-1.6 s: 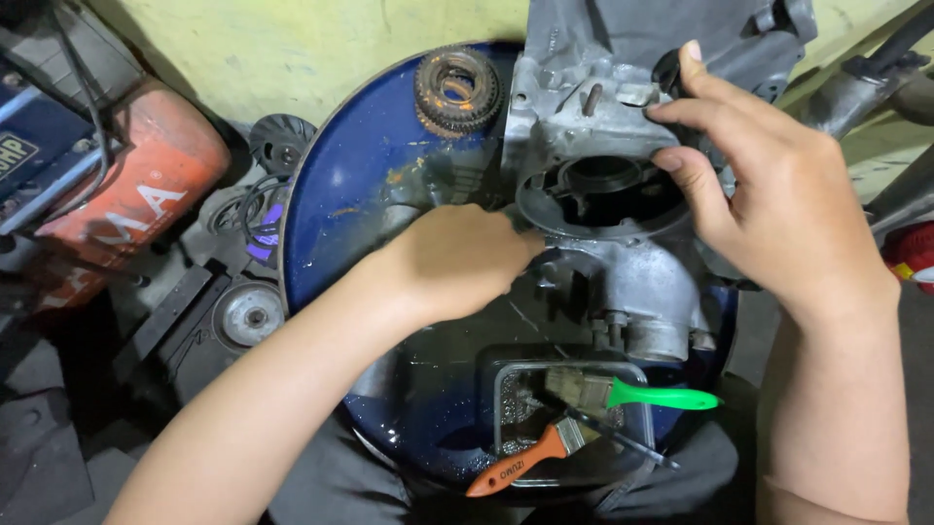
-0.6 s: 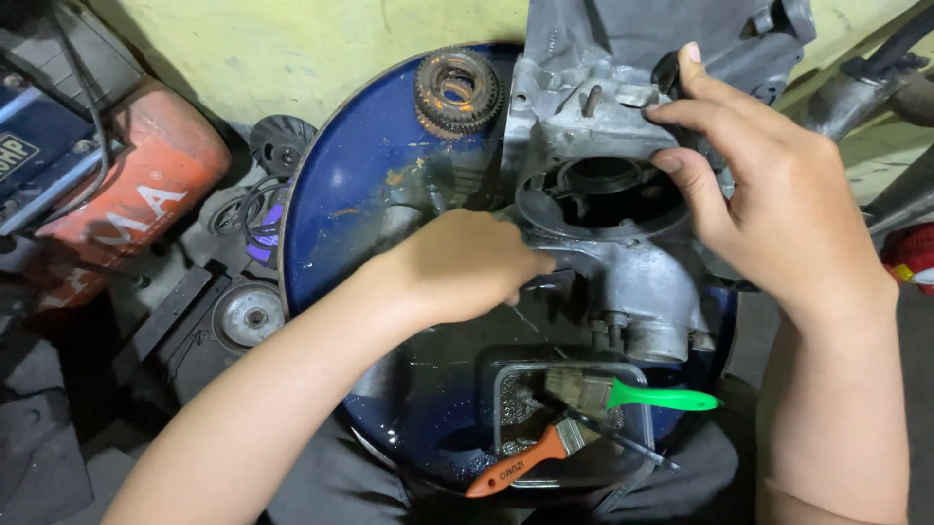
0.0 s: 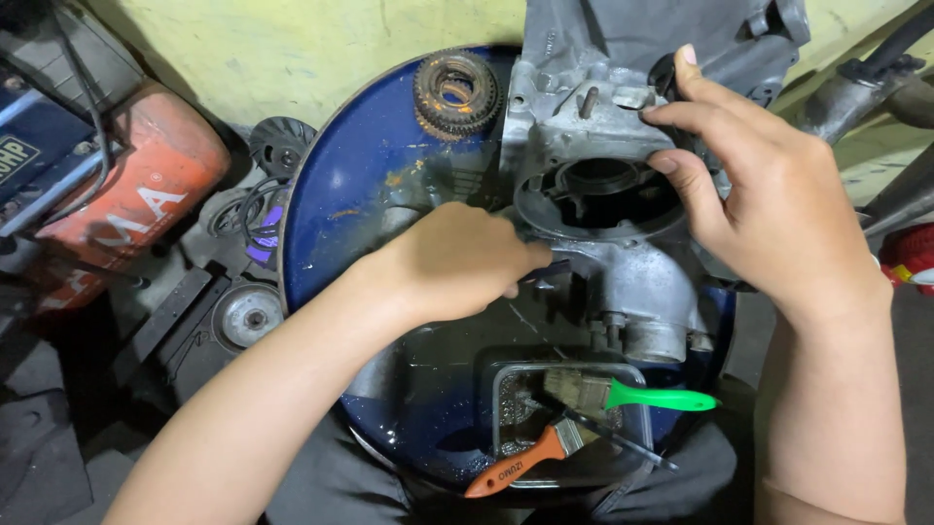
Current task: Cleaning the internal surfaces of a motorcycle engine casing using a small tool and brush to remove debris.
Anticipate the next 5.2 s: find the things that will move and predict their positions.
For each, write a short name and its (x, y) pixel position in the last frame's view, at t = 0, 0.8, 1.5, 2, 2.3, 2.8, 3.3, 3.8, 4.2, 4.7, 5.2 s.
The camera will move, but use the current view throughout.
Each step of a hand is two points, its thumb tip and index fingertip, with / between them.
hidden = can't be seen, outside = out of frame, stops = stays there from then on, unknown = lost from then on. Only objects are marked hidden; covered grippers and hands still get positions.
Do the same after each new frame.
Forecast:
small black-handled wire brush: (544, 271) (540, 253) (540, 271) (544, 260) (544, 265) (551, 262) (541, 267) (553, 262) (562, 259) (534, 257) (553, 284)
left hand: (498, 277)/(535, 261) (469, 246)/(547, 237) (499, 286)/(531, 266) (492, 267)/(543, 250) (507, 278)/(535, 258) (501, 262)/(533, 257) (496, 278)/(530, 262) (483, 255)/(545, 249) (493, 258)/(560, 246) (514, 275)/(538, 248) (493, 273)/(553, 273)

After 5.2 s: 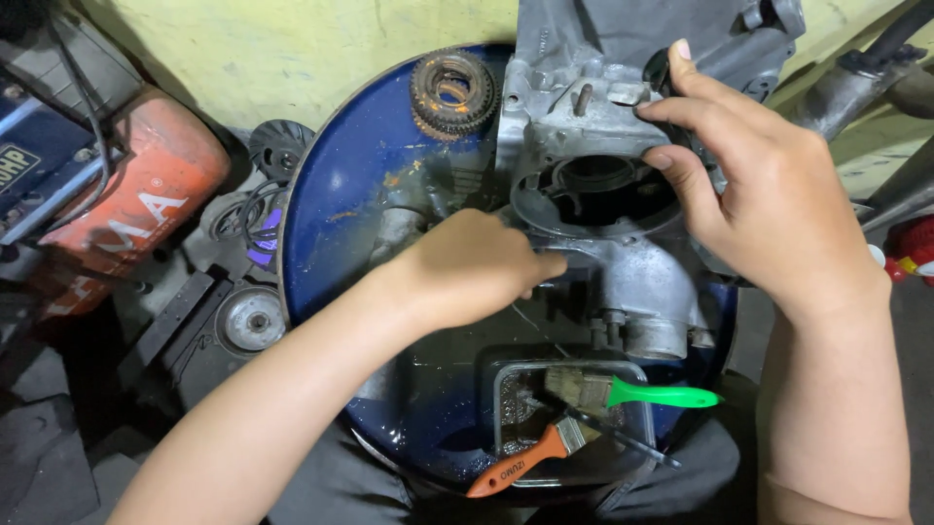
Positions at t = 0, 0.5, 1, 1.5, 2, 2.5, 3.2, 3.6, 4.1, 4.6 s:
small black-handled wire brush: (552, 283) (546, 286) (552, 279) (524, 268) (491, 275) (476, 275) (479, 273) (489, 269) (488, 270) (473, 275)
left hand: (491, 273)/(552, 271) (484, 275)/(551, 272) (481, 266)/(555, 266) (510, 274)/(501, 276) (564, 149)/(504, 153) (563, 177)/(558, 128) (604, 177)/(563, 114) (617, 129)/(565, 142) (602, 148)/(570, 140) (599, 136)/(569, 136)
right hand: (660, 153)/(650, 107) (661, 153)/(650, 112) (648, 156)/(652, 116) (547, 284)/(577, 257) (538, 286)/(517, 260) (529, 289)/(501, 268) (507, 279)/(508, 263) (512, 275)/(512, 259) (518, 278)/(512, 264) (503, 283)/(500, 271)

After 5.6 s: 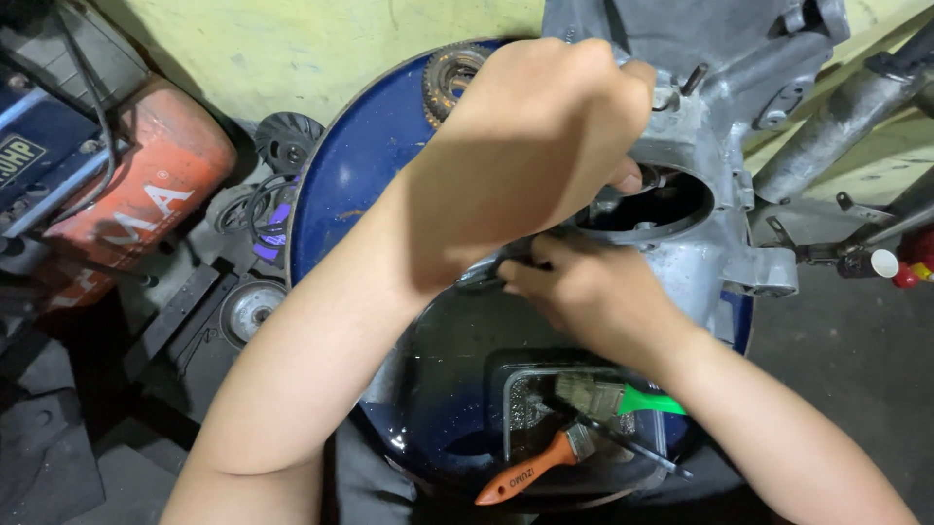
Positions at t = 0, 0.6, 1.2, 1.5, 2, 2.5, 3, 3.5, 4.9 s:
right hand: (517, 287)/(509, 273) (520, 297)/(508, 278) (529, 296)/(504, 272) (526, 298)/(503, 272) (534, 295)/(505, 271) (547, 286)/(518, 257) (525, 304)/(501, 277) (532, 293)/(508, 265) (542, 303)/(502, 278)

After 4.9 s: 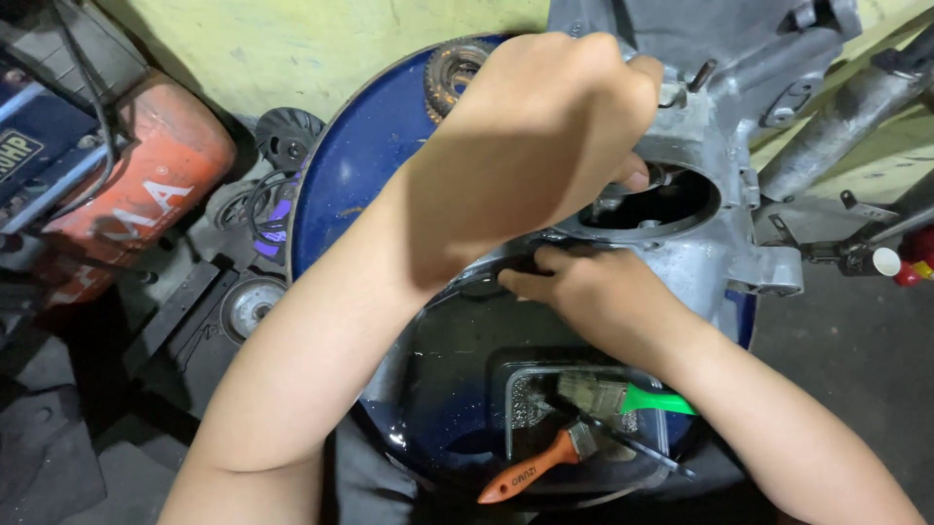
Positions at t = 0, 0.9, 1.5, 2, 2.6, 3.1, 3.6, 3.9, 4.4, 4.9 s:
small black-handled wire brush: (483, 279) (476, 299) (479, 281) (488, 269) (490, 272) (485, 280) (502, 265) (499, 266) (498, 266) (480, 286)
left hand: (623, 145)/(592, 140) (627, 143)/(598, 133) (628, 148)/(602, 133) (630, 165)/(601, 126) (625, 152)/(596, 127) (652, 140)/(592, 133) (640, 148)/(595, 131) (630, 150)/(596, 129) (638, 150)/(597, 128) (630, 151)/(597, 134)
right hand: (544, 300)/(504, 275) (518, 318)/(497, 295) (540, 297)/(501, 270) (527, 286)/(510, 260) (510, 281)/(539, 271) (510, 279)/(534, 281) (532, 268)/(557, 263) (527, 270)/(555, 266) (526, 273)/(552, 265) (504, 293)/(540, 293)

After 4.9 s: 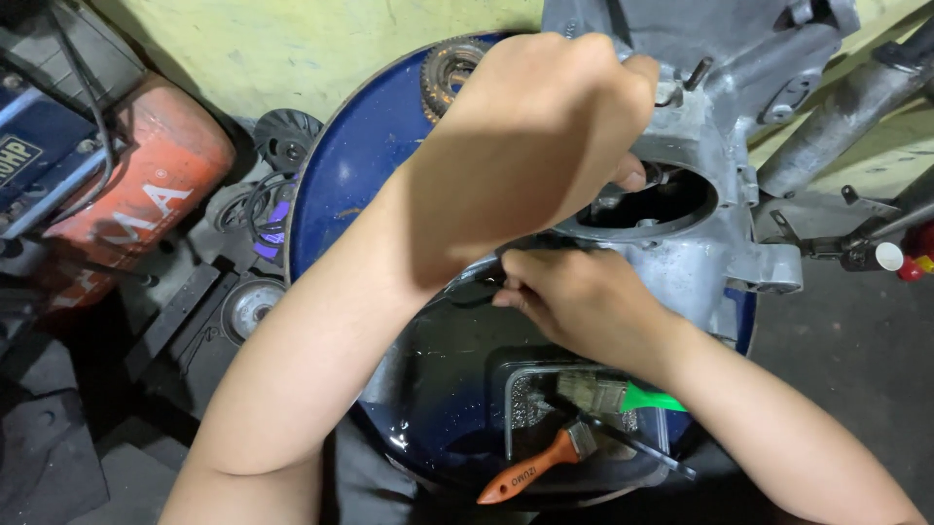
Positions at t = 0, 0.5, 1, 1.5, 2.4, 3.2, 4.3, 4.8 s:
small black-handled wire brush: (477, 287) (514, 264) (494, 273) (493, 275) (496, 272) (491, 300) (496, 270) (484, 272)
right hand: (502, 294)/(537, 294) (548, 274)/(573, 264) (518, 284)/(548, 276) (522, 288)/(548, 277) (522, 285)/(545, 274) (519, 319)/(542, 322) (517, 282)/(537, 284) (499, 282)/(531, 283)

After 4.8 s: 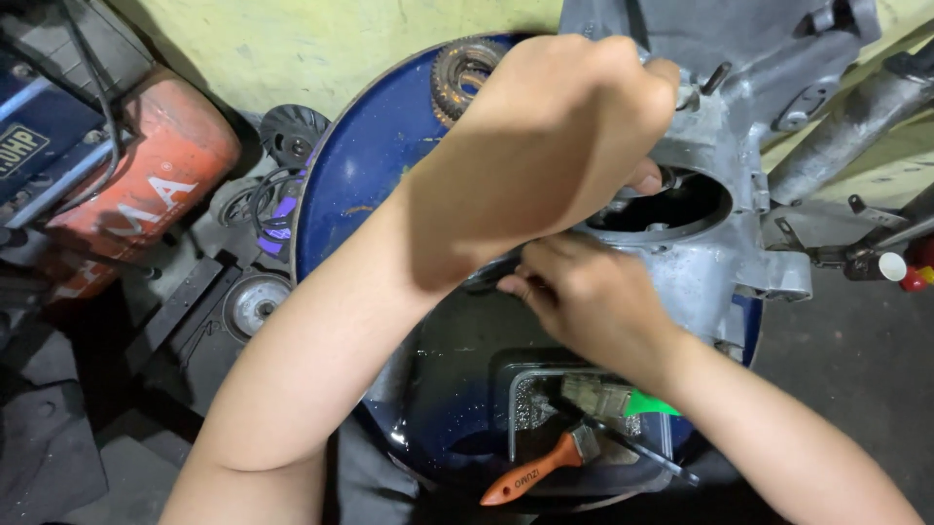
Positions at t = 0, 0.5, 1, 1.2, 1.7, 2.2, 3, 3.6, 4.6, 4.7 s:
small black-handled wire brush: (493, 273) (492, 274) (497, 265) (488, 272) (479, 279) (494, 268) (483, 282) (492, 292) (490, 314) (479, 325)
left hand: (651, 167)/(620, 133) (645, 152)/(613, 132) (644, 143)/(610, 132) (649, 153)/(618, 122) (641, 151)/(617, 132) (642, 153)/(614, 127) (644, 161)/(621, 132) (649, 171)/(621, 129) (651, 165)/(619, 132) (651, 162)/(620, 134)
right hand: (508, 282)/(540, 285) (511, 283)/(542, 284) (525, 265)/(553, 265) (507, 273)/(532, 271) (504, 278)/(525, 284) (521, 267)/(542, 263) (511, 282)/(530, 288) (519, 304)/(543, 299) (511, 348)/(535, 346) (502, 362)/(522, 366)

